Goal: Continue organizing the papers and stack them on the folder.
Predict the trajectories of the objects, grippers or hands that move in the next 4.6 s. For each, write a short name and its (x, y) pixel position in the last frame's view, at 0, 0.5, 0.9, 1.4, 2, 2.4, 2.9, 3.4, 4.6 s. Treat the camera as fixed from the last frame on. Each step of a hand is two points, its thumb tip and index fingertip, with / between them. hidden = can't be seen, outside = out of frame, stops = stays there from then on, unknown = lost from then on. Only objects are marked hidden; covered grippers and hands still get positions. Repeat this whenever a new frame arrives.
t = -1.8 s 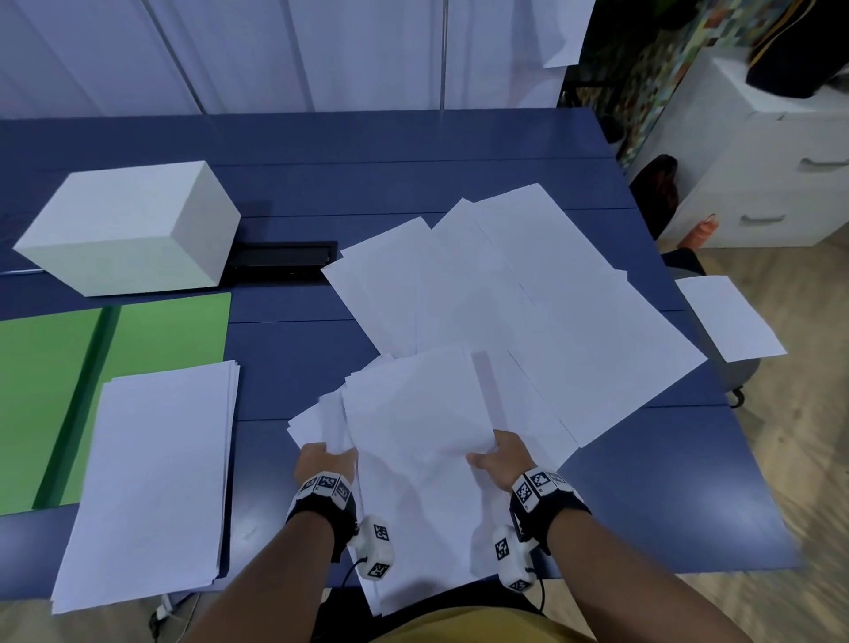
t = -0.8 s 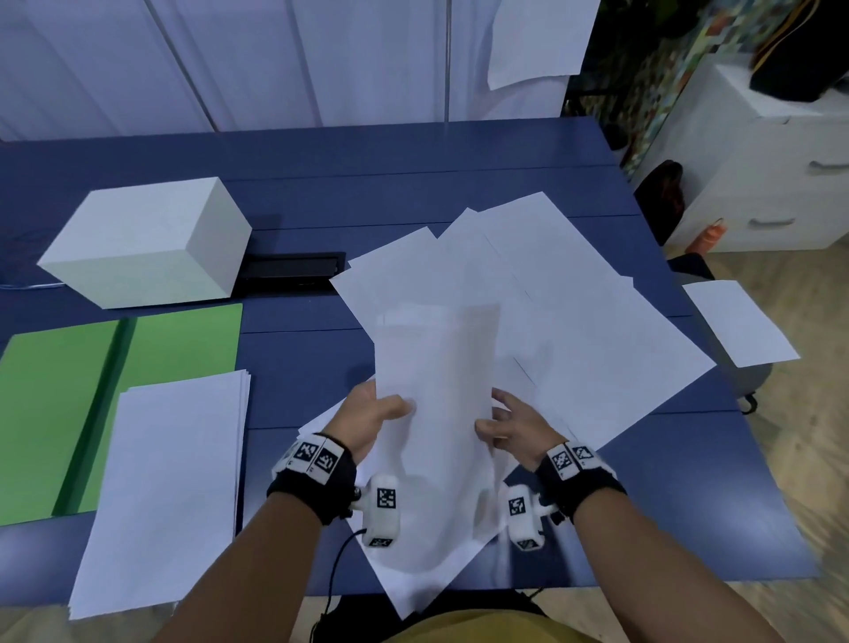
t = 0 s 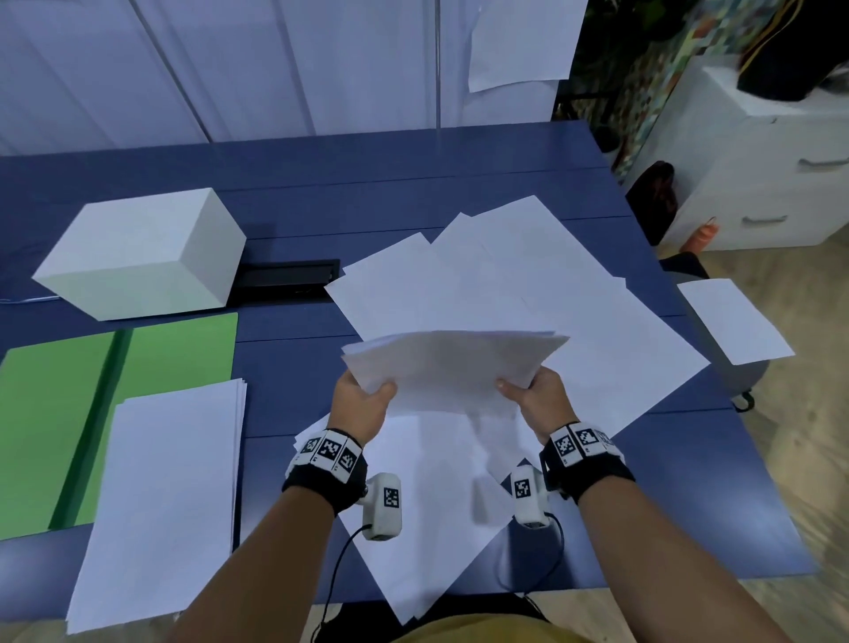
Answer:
bundle of white paper sheets: (451, 374) (451, 355) (454, 353) (443, 346) (368, 385) (237, 460) (192, 489) (196, 490) (165, 491)
left hand: (391, 381)/(389, 372) (398, 382)/(394, 374) (419, 382)/(406, 367) (420, 372)/(403, 365) (310, 393)/(302, 388) (155, 456)/(142, 448) (110, 494)/(97, 486) (124, 493)/(105, 481) (360, 441)/(340, 436)
right hand: (497, 383)/(497, 369) (498, 372)/(498, 353) (497, 371)/(497, 352) (486, 378)/(482, 358) (421, 386)/(428, 392) (277, 439)/(270, 435) (234, 477)/(248, 462) (225, 476)/(248, 456) (435, 447)/(445, 428)

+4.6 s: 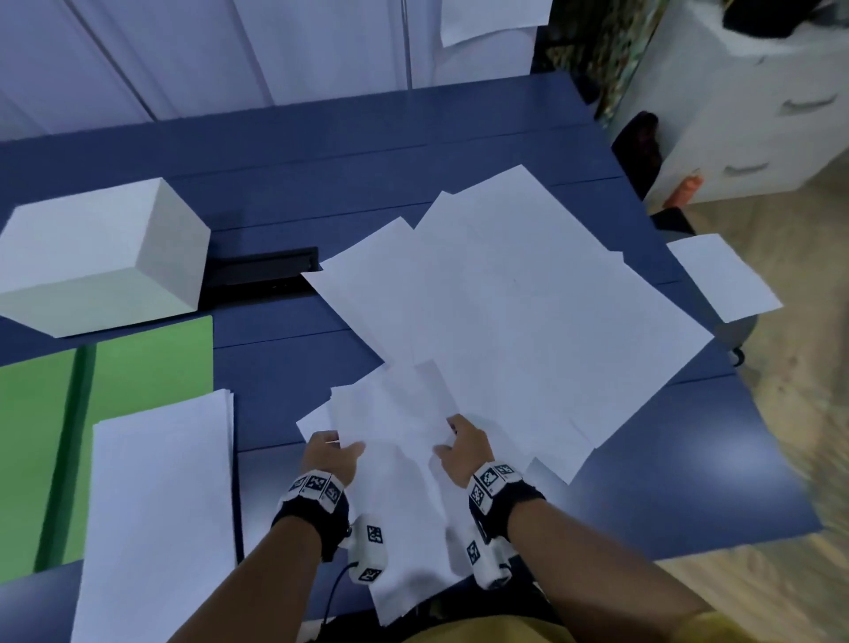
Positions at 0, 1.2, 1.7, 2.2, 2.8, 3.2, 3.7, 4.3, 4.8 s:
bundle of white paper sheets: (398, 471) (429, 453) (473, 437) (469, 426) (474, 426) (471, 432) (477, 439) (465, 430) (433, 433)
left hand: (361, 446)/(339, 442) (371, 393)/(372, 385) (389, 344)/(347, 347) (393, 348)/(370, 356) (394, 357)/(384, 362) (392, 358)/(348, 364) (388, 359)/(378, 360) (348, 378)/(343, 379) (368, 446)/(375, 437)
right hand: (440, 444)/(448, 422) (470, 428)/(463, 410) (519, 406)/(504, 391) (509, 397)/(494, 379) (515, 398)/(501, 382) (510, 402)/(496, 383) (516, 408)/(502, 391) (506, 403)/(489, 384) (475, 379)/(467, 374)

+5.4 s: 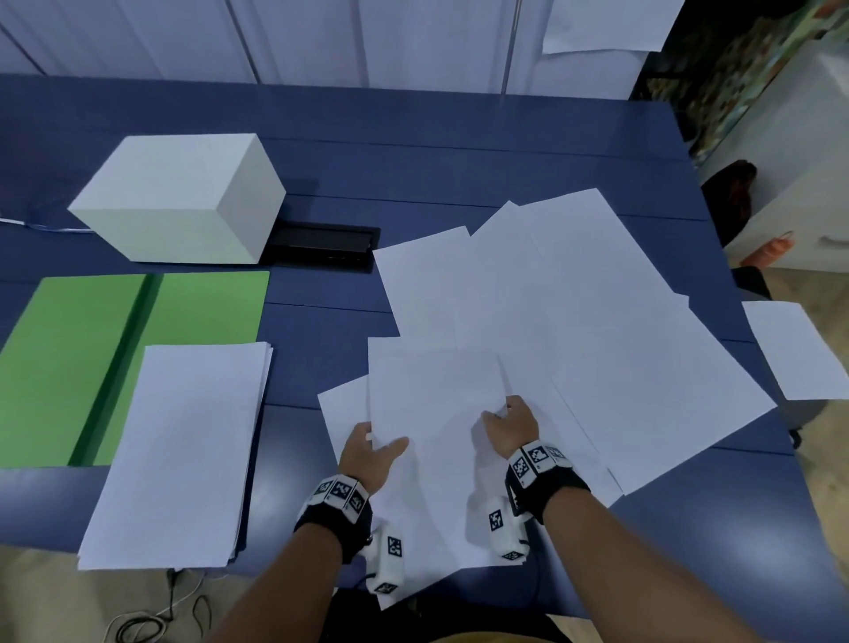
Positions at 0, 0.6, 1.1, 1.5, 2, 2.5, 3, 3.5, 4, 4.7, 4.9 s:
bundle of white paper sheets: (438, 451) (435, 417) (488, 281) (493, 327) (490, 348) (494, 360) (494, 358) (442, 330) (264, 429) (184, 444) (189, 444)
left hand: (406, 437)/(385, 433) (423, 400)/(433, 379) (411, 324)/(410, 312) (422, 359)/(428, 346) (437, 370)/(425, 355) (436, 364)/(409, 336) (422, 372)/(424, 370) (368, 312)/(367, 319) (194, 401)/(191, 393) (125, 426)/(119, 420) (141, 433)/(128, 421)
right hand: (488, 414)/(503, 402) (479, 390)/(451, 410) (537, 333)/(545, 309) (532, 369)/(537, 348) (536, 377)/(540, 356) (541, 372)/(548, 350) (538, 374)/(538, 361) (492, 341)/(496, 349) (332, 407)/(331, 410) (258, 425)/(255, 422) (251, 426)/(265, 419)

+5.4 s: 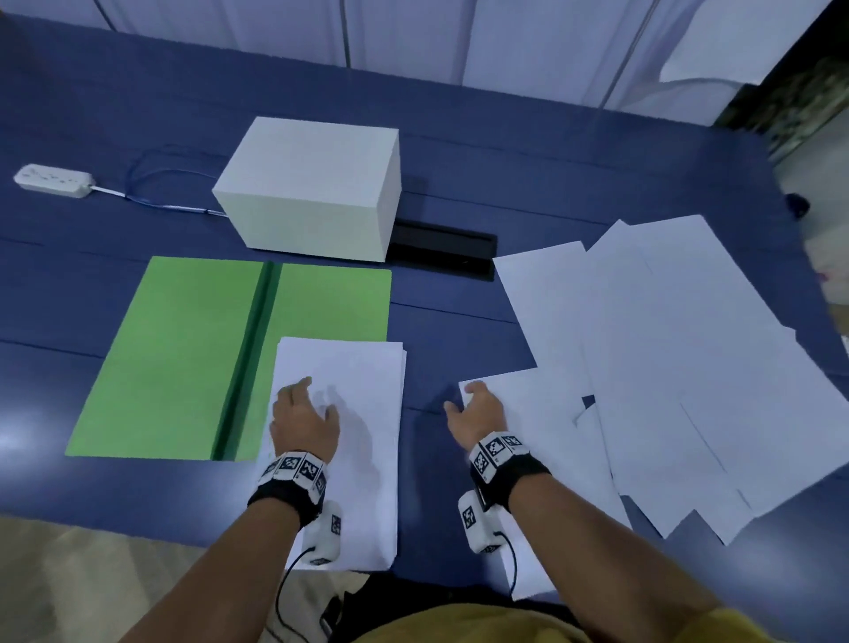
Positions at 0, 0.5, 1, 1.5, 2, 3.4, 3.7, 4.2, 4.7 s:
bundle of white paper sheets: hidden (545, 479) (568, 491) (569, 474) (565, 441) (600, 442) (605, 451) (612, 480) (675, 483)
left hand: (328, 408)/(308, 383) (507, 438)/(473, 439) (528, 437)/(490, 440) (537, 413)/(511, 408) (552, 364)/(516, 364) (605, 409)/(581, 388) (582, 382)/(558, 384) (614, 427)/(597, 408) (664, 413)/(624, 391)
right hand: (450, 403)/(466, 391) (634, 437)/(663, 413) (609, 489)/(625, 446) (617, 442)/(622, 412) (615, 454)/(612, 412) (649, 387)/(633, 381) (651, 428)/(644, 422) (625, 461)/(644, 470) (724, 463)/(686, 443)

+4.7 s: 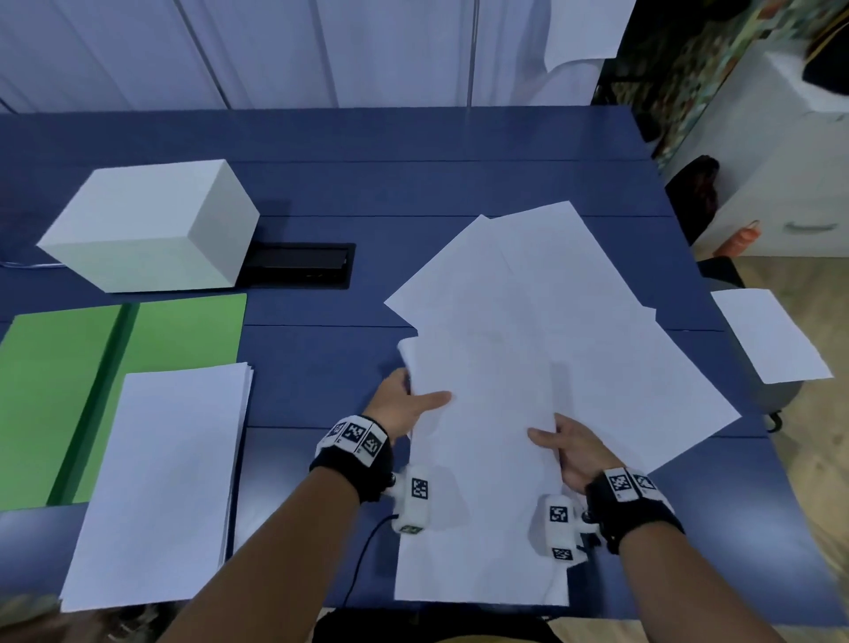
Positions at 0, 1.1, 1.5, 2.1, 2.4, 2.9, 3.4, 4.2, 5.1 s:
bundle of white paper sheets: (482, 464) (514, 463) (512, 452) (478, 444) (465, 434) (452, 415) (445, 393) (462, 356) (460, 339)
left hand: (452, 394)/(433, 378) (447, 346)/(429, 311) (437, 341)/(431, 342) (441, 401)/(440, 392) (428, 379)/(429, 368) (415, 355)/(416, 345) (397, 353)/(389, 347) (396, 388)/(402, 367) (396, 362)/(399, 359)
right hand: (523, 436)/(514, 421) (575, 451)/(575, 448) (563, 435)/(563, 418) (515, 415)/(515, 407) (504, 387)/(509, 384) (485, 387)/(485, 366) (485, 386)/(490, 369) (496, 375)/(501, 360) (502, 360)/(503, 348)

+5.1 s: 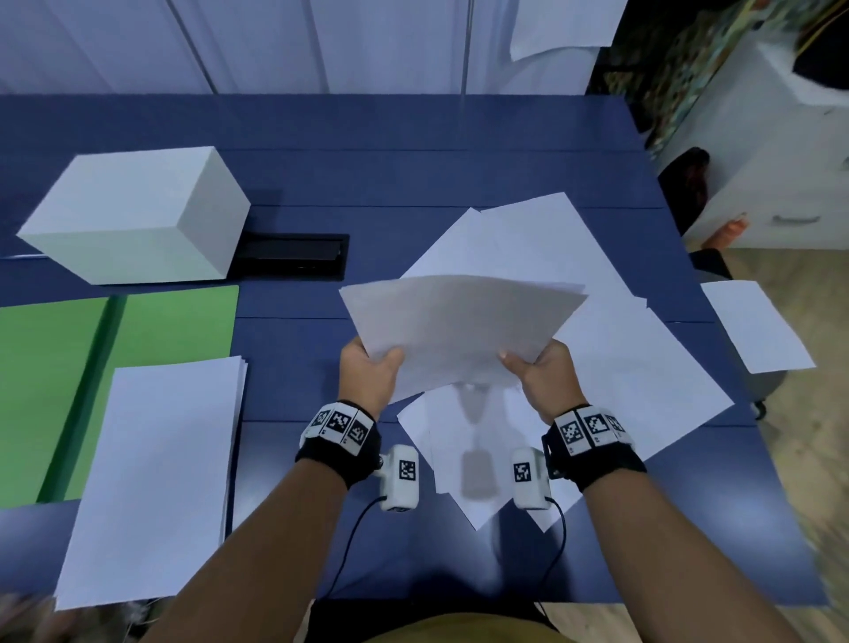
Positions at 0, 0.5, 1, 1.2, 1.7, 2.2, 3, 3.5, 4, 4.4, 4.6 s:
bundle of white paper sheets: (458, 331) (443, 325) (299, 383) (244, 420) (205, 463) (204, 465) (182, 430) stops
spread of loose white sheets: (584, 345) (584, 345) (584, 345) (584, 345) (584, 345) (584, 345) (497, 342) (540, 346) (538, 340) (531, 344) (526, 340)
left hand: (395, 355)/(398, 352) (379, 359)/(389, 348) (216, 393)/(210, 381) (150, 428)/(141, 417) (111, 473)/(95, 457) (123, 469)/(90, 466) (306, 390)/(299, 370) (456, 392)/(414, 371) (457, 392)/(412, 377) (457, 387)/(403, 377) (450, 392)/(396, 376)
right hand: (501, 352)/(502, 340) (488, 350)/(485, 338) (330, 374)/(329, 379) (259, 411)/(258, 414) (224, 449)/(224, 447) (203, 466)/(226, 452) (489, 398)/(517, 395) (572, 435)/(637, 418) (574, 432)/(617, 431) (588, 429)/(627, 434) (594, 422)/(610, 422)

